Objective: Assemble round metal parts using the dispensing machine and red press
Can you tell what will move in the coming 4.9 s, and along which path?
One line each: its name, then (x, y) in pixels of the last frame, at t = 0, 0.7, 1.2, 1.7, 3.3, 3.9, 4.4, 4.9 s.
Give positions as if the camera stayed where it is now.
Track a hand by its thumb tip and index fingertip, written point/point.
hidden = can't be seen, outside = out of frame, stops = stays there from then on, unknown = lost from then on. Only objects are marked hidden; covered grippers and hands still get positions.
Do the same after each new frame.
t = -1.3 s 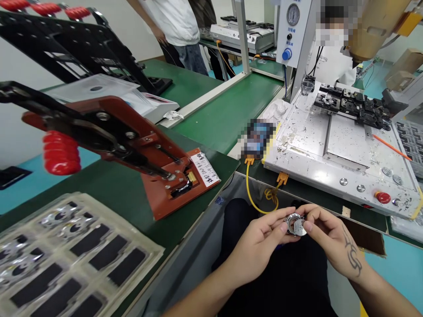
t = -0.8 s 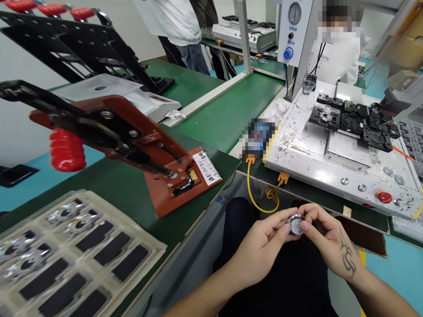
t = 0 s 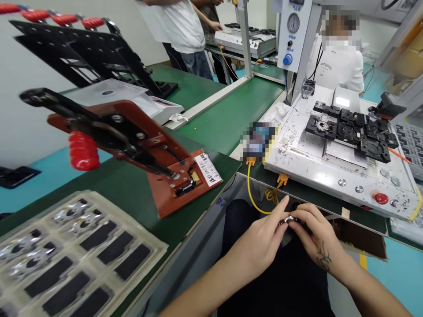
round chrome metal part: (290, 220) (280, 217) (272, 221) (257, 196) (184, 185) (178, 189) stops
round chrome metal part: (185, 188) (185, 188) (185, 188) (185, 188) (54, 251) outside (39, 280) (93, 276)
red-handled press lever: (83, 151) (83, 151) (83, 151) (83, 151) (83, 151) (83, 151) (55, 154) (63, 156)
left hand: (285, 225)/(291, 198) (281, 219)/(280, 220) (263, 226)/(261, 220) (59, 102)/(31, 162) (58, 269)/(52, 245) outside (28, 307)/(23, 274) (119, 285)/(79, 272)
right hand: (293, 223)/(289, 221) (279, 217)/(283, 222) (280, 230)/(266, 213) (253, 206)/(246, 189) (171, 191)/(173, 185) (54, 45)/(105, 90) (56, 178)/(5, 193) (105, 249)/(85, 259)

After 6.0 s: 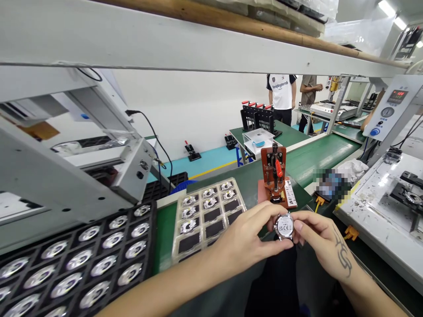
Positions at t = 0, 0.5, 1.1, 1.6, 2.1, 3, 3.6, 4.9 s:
round chrome metal part: (284, 226) (284, 227) (285, 227) (291, 221) (300, 221) (304, 225) stops
left hand: (292, 242)/(287, 222) (290, 244)/(289, 221) (291, 244)/(290, 220) (299, 240)/(293, 211) (298, 224)/(295, 224) (304, 227)/(295, 228) stops
right hand: (293, 222)/(284, 221) (294, 223)/(285, 224) (294, 224)/(285, 224) (293, 228)/(287, 216) (307, 218)/(301, 213) (313, 217)/(305, 218) (315, 219)/(306, 219) (314, 221)/(305, 221)

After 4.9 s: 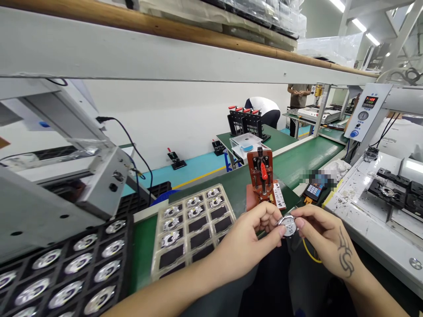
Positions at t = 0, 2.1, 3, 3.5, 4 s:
round chrome metal part: (288, 225) (276, 241) outside outside hidden
round chrome metal part: (171, 239) (171, 239) (171, 239) (171, 239) (192, 226)
left hand: (286, 227)/(282, 227) (278, 263)/(265, 256) outside (144, 267)/(140, 262) (198, 223)/(187, 234)
right hand: (296, 220)/(288, 221) (283, 241)/(281, 240) (277, 272)/(277, 265) (297, 289)/(295, 283) (331, 286)/(325, 292)

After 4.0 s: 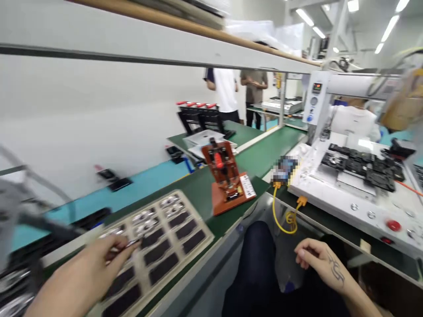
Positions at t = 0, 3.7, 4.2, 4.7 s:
round chrome metal part: (134, 241) (324, 156) stops
right hand: (296, 248)/(294, 256) outside outside outside

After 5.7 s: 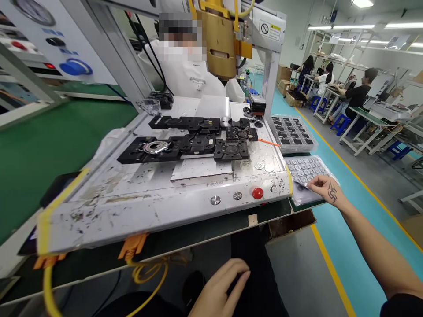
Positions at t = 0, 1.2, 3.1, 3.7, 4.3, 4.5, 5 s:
clear sheet of round discs: (308, 173) (372, 140) (405, 170) outside (309, 266) (275, 263) (205, 257)
left hand: (248, 274)/(252, 278) (325, 205)/(323, 197) (331, 190)/(317, 183) (318, 188)/(322, 192) (308, 238)/(322, 238) unknown
right hand: (307, 184)/(310, 188) (378, 146)/(377, 140) outside outside outside (288, 310)/(281, 274) (249, 247)/(252, 258)

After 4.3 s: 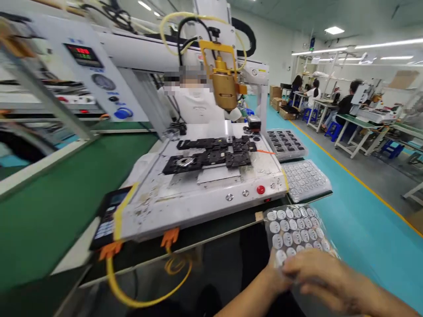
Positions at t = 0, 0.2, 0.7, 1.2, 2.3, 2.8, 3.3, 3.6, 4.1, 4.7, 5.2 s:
clear sheet of round discs: (299, 234) (275, 237) (223, 243) (220, 237) stops
small round silver disc: hidden hidden hidden hidden hidden hidden hidden outside outside (141, 313) (150, 316)
right hand: (308, 290)/(295, 280) (287, 270)/(281, 248) (255, 232)/(259, 244) (263, 224)/(266, 235) (269, 242)/(261, 236) unknown

